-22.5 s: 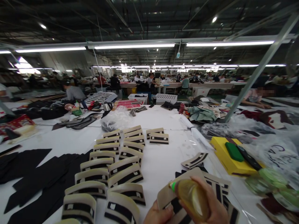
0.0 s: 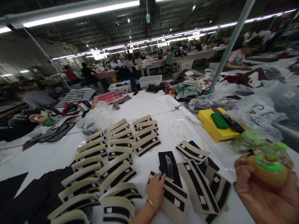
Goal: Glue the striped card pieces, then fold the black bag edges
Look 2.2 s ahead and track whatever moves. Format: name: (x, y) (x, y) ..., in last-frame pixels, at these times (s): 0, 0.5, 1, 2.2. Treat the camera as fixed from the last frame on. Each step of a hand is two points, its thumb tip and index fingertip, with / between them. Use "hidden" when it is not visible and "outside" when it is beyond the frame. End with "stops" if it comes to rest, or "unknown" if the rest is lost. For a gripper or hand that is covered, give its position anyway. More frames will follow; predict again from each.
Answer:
glue bottle with green nozzle: (268, 170) (273, 178) (276, 180) (237, 176)
beige card with black stripes: (169, 195) (177, 196) (184, 197) (174, 210)
right hand: (283, 171)/(249, 157) (289, 183)/(259, 164) (297, 181)/(261, 165) (243, 175)/(227, 165)

